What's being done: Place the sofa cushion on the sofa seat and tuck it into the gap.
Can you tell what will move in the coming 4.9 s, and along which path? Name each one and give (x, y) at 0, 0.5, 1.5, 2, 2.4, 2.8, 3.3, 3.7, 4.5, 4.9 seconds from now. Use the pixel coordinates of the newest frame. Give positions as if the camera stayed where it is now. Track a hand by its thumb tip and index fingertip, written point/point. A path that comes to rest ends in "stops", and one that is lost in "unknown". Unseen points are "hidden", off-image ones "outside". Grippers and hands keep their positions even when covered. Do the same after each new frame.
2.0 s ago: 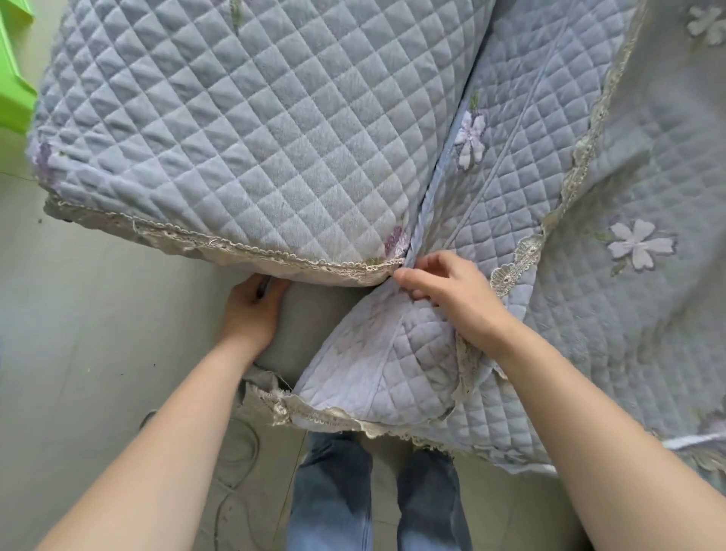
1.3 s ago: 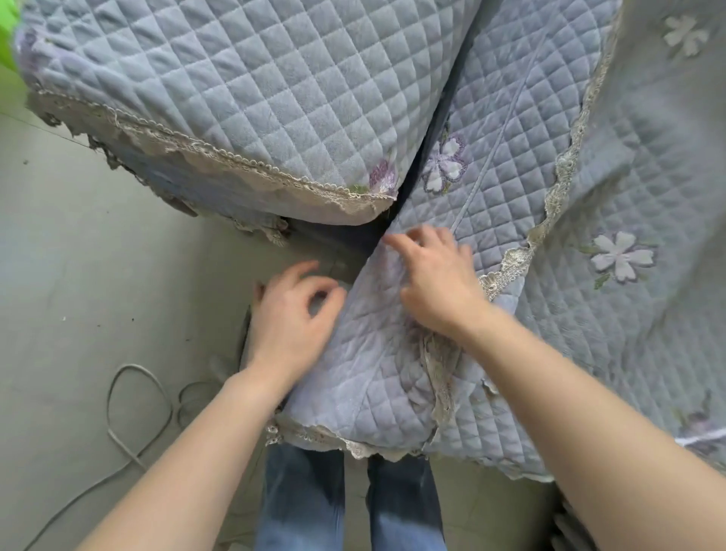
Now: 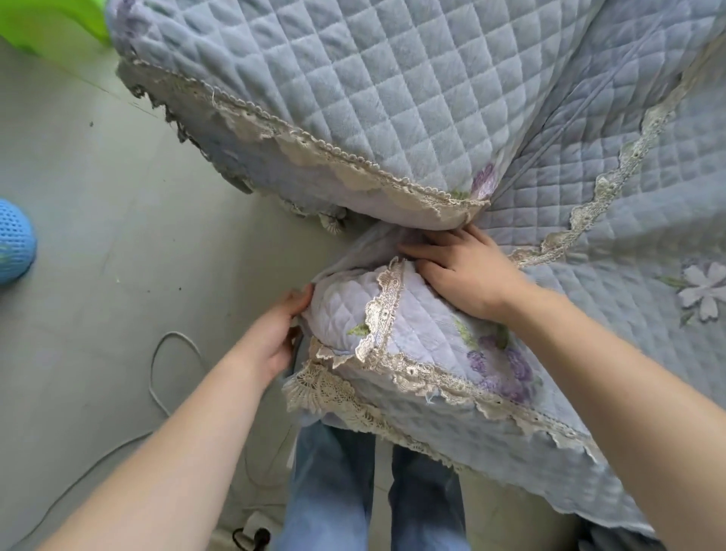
sofa seat cushion with gray quilted floral cover: (579, 318) (523, 334) (543, 363) (492, 359) (498, 398) (453, 369) (422, 361) (419, 380) (415, 362) (413, 357)
left hand: (318, 284)/(328, 297) (321, 363)/(332, 349) (299, 384)/(312, 369) (295, 381)/(311, 365) (299, 377)/(313, 366) (290, 376)/(322, 356) (292, 357)/(316, 353) (296, 394)/(312, 378) (303, 372)/(331, 349) (297, 360)/(324, 345)
right hand: (418, 254)/(393, 239) (375, 265)/(365, 250) (409, 445)/(406, 452) (383, 445)/(376, 472) (265, 293)/(266, 292) (304, 309)/(331, 300) (309, 306)/(324, 295) (293, 325)/(316, 315) (294, 324)/(303, 307) (298, 325)/(311, 307)

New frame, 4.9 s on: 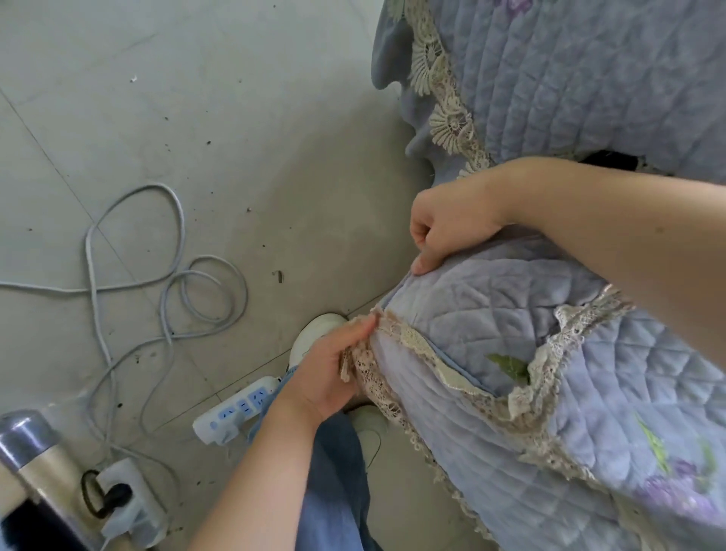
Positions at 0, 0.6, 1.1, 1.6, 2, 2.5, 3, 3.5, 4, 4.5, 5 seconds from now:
sofa seat cushion with gray quilted floral cover: (596, 409) (661, 410) (640, 420) outside outside (714, 503) (699, 526) (659, 439) (630, 404) (628, 421) (620, 407)
left hand: (383, 315)/(409, 316) (495, 254)/(487, 273) (467, 242)/(461, 262) (369, 347)/(390, 345) (386, 327)/(408, 316) (378, 321)/(404, 314) (415, 291)/(436, 297) (421, 272)/(416, 286) (404, 274)/(418, 290) (396, 343)/(396, 320) (391, 341)/(409, 327)
right hand: (408, 271)/(441, 257) (453, 214)/(506, 234) (446, 197)/(492, 212) outside (530, 541)/(527, 541) outside/(445, 544) (541, 215)/(529, 242) (465, 230)/(494, 230) (443, 243)/(472, 239) (391, 284)/(428, 259) (392, 267)/(428, 247)

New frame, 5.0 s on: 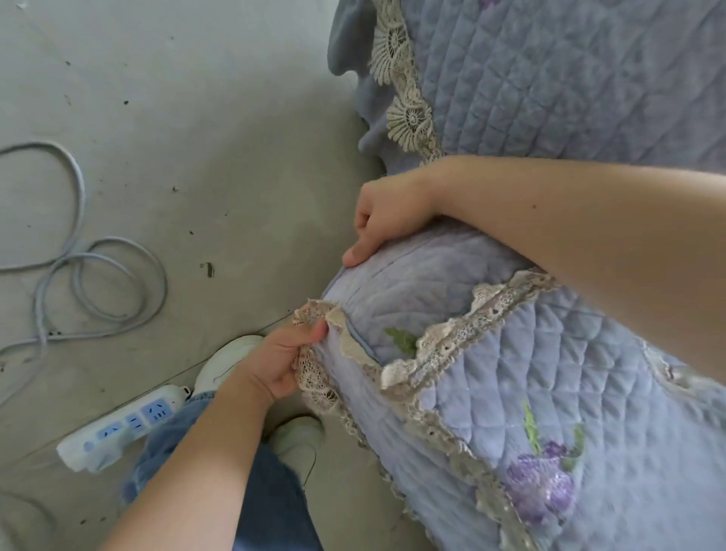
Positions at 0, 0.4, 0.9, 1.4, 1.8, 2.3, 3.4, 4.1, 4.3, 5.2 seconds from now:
sofa seat cushion with gray quilted floral cover: (567, 409) (600, 462) (543, 450) outside outside outside outside outside outside outside
left hand: (339, 343)/(357, 328) (417, 219)/(412, 256) (419, 222)/(426, 229) (694, 276)/(647, 298) (724, 338)/(613, 283) outside/(665, 184) (642, 249)/(608, 242) outside outside outside
right hand: (342, 261)/(383, 241) (483, 232)/(485, 251) (457, 230)/(474, 239) (719, 340)/(709, 303) outside outside outside outside outside outside

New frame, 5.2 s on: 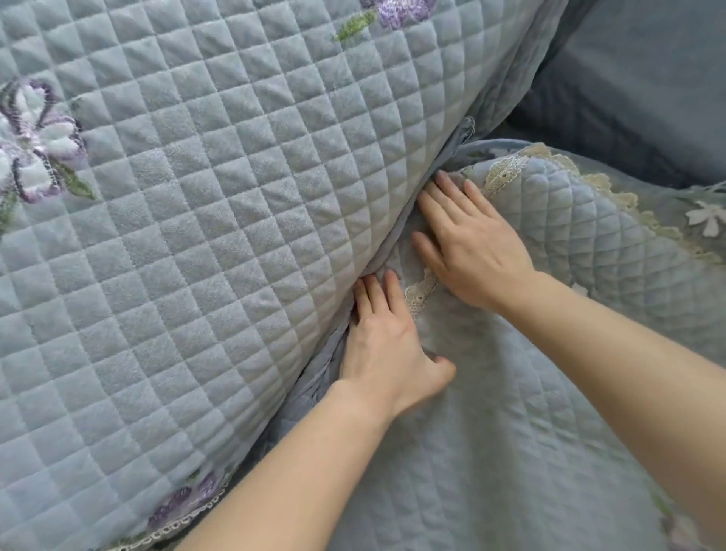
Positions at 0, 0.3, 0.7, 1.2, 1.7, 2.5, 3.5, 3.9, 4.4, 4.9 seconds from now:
sofa seat cushion with gray quilted floral cover: (522, 432) (516, 400) (518, 410) (504, 418) (489, 456) (469, 490) (417, 515) (420, 500) (482, 511) (547, 431)
left hand: (443, 352)/(390, 265) (429, 347)/(401, 297) (433, 360)/(372, 287) (432, 340)/(377, 267) (405, 388)/(328, 338) (331, 424)/(295, 386) (288, 428)/(302, 409) (276, 391)/(282, 384) (362, 426)/(329, 370) (442, 294)/(372, 277)
right hand: (418, 232)/(426, 186) (384, 213)/(378, 172) (388, 209)/(381, 171) (362, 243)/(351, 220) (368, 281)/(369, 264) (333, 306)/(324, 282) (303, 366)/(320, 337) (318, 390)/(323, 355) (409, 324)/(396, 290) (504, 223)/(497, 208)

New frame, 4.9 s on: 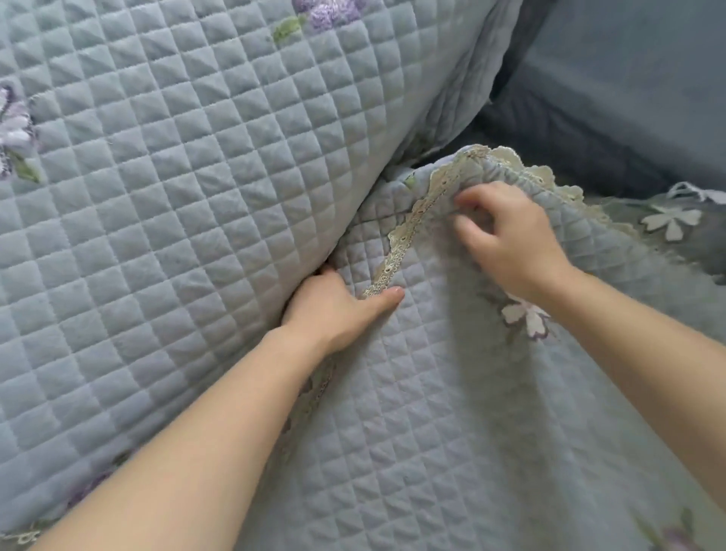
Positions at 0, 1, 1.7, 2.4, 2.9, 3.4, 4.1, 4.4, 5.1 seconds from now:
sofa seat cushion with gray quilted floral cover: (510, 432) (491, 404) (551, 431) outside hidden hidden outside outside outside
left hand: (401, 288)/(340, 277) (394, 316)/(383, 309) (350, 250)/(353, 224) (323, 126)/(332, 177) (218, 101)/(354, 153) (136, 188)/(301, 207) (182, 385)/(217, 409) (250, 372)/(246, 406) (547, 138)/(447, 181)
right hand: (457, 215)/(452, 202) (400, 145)/(433, 184) (468, 64)/(494, 139) (425, 19)/(528, 88) unknown

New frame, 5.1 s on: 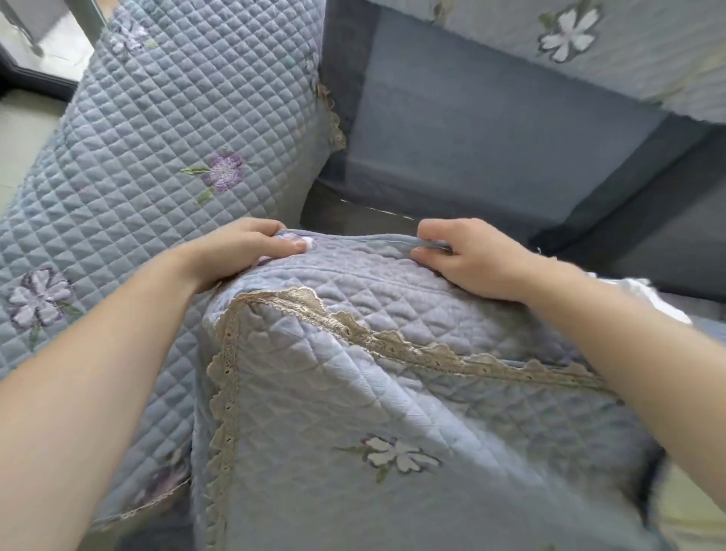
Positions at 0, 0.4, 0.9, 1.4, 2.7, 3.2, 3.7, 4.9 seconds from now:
sofa seat cushion with gray quilted floral cover: (431, 443) (431, 433) (526, 468) (616, 476) (638, 417) (564, 381) (514, 361) (538, 326)
left hand: (308, 248)/(297, 258) (311, 234)/(302, 231) (579, 308)/(551, 280) (573, 257)/(589, 236) (633, 275)/(648, 254) (577, 299)/(556, 261) (542, 292)/(522, 266) (543, 258)/(522, 269)
right hand: (413, 247)/(445, 249) (401, 228)/(424, 233) (696, 347)/(653, 296) outside outside (675, 309)/(659, 300) (603, 284)/(598, 287) (595, 300)/(597, 277)

